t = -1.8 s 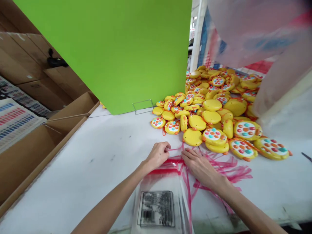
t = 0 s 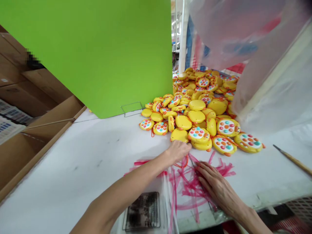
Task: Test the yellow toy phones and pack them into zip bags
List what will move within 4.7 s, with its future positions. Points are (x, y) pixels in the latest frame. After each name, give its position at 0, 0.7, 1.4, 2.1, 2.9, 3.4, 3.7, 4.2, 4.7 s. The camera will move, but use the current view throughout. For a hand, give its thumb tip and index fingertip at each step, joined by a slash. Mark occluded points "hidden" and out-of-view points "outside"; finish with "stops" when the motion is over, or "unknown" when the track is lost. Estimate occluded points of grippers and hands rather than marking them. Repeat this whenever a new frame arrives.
bunch of pink plastic strips: (202, 179) (201, 180) (201, 183) (208, 181) (208, 174) (196, 167) (195, 169) (199, 170) (198, 171)
orange cord loop: (182, 163) (179, 135) (179, 138) stops
left hand: (185, 150)/(189, 152) (171, 132)/(172, 132) (193, 207)/(180, 173) (214, 202)/(200, 164) (198, 175)/(205, 171) (190, 163)/(192, 161) (191, 164)/(196, 163) (199, 166)/(199, 171) (195, 173)/(195, 179)
right hand: (201, 179)/(194, 169) (186, 172)/(179, 167) (192, 173)/(184, 163) (204, 169)/(197, 158) (207, 176)/(199, 171) (192, 161)/(192, 168) (191, 154)/(195, 164) (198, 151)/(208, 159) (198, 151)/(200, 147)

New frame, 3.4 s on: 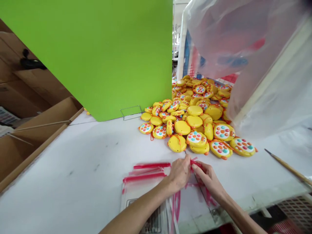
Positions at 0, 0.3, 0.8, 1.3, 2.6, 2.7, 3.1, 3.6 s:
bunch of pink plastic strips: (196, 170) (195, 172) (198, 173) (198, 173) (190, 180) (194, 180) (185, 188) (199, 184)
left hand: (190, 166)/(192, 164) (191, 167)/(196, 166) (199, 169)/(198, 174) (195, 175)/(195, 181) (184, 155)/(183, 161) (180, 157)/(178, 160) (169, 185)/(174, 187) (176, 179)/(177, 186)
right hand: (192, 164)/(192, 171) (191, 157)/(195, 166) (197, 153)/(207, 162) (198, 153)/(199, 150) (190, 161)/(189, 168) (191, 163)/(193, 172) (183, 185)/(184, 186) (193, 180)/(198, 186)

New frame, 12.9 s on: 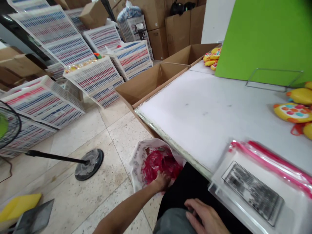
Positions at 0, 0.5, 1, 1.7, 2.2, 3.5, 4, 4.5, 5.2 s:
left hand: (173, 182)/(173, 178) (154, 179)/(156, 181) (165, 197)/(167, 198) (163, 202)/(170, 199) (170, 181)/(170, 180) (163, 161)/(162, 159) (154, 158)/(154, 155) (134, 158)/(137, 153) (123, 175)/(127, 168)

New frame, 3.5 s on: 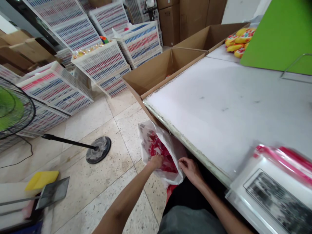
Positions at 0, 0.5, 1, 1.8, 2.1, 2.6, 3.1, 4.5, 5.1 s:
white woven sack: (161, 153) (161, 152) (160, 154) (158, 160) (156, 161) (154, 161) (158, 161) (149, 161) (151, 161)
left hand: (169, 154)/(168, 152) (161, 151)/(160, 147) (140, 148)/(143, 144) (129, 163)/(133, 157) (132, 174)/(135, 164) (134, 159)/(135, 162) unknown
right hand: (179, 161)/(178, 162) (182, 161)/(180, 155) (174, 151)/(174, 146) (188, 163)/(183, 161) (175, 153)/(177, 145) (175, 158)/(175, 153) (172, 169)/(173, 166) (169, 165)/(171, 156) (169, 167)/(170, 163)

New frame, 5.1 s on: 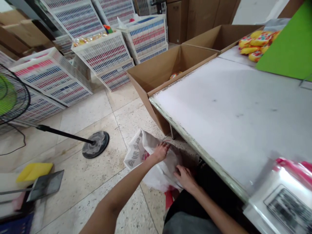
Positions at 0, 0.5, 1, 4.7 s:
white woven sack: (154, 162) (155, 162) (153, 163) (163, 172)
left hand: (167, 152)/(168, 147) (155, 147)/(153, 142) (152, 146)/(153, 149) (139, 162)/(140, 167)

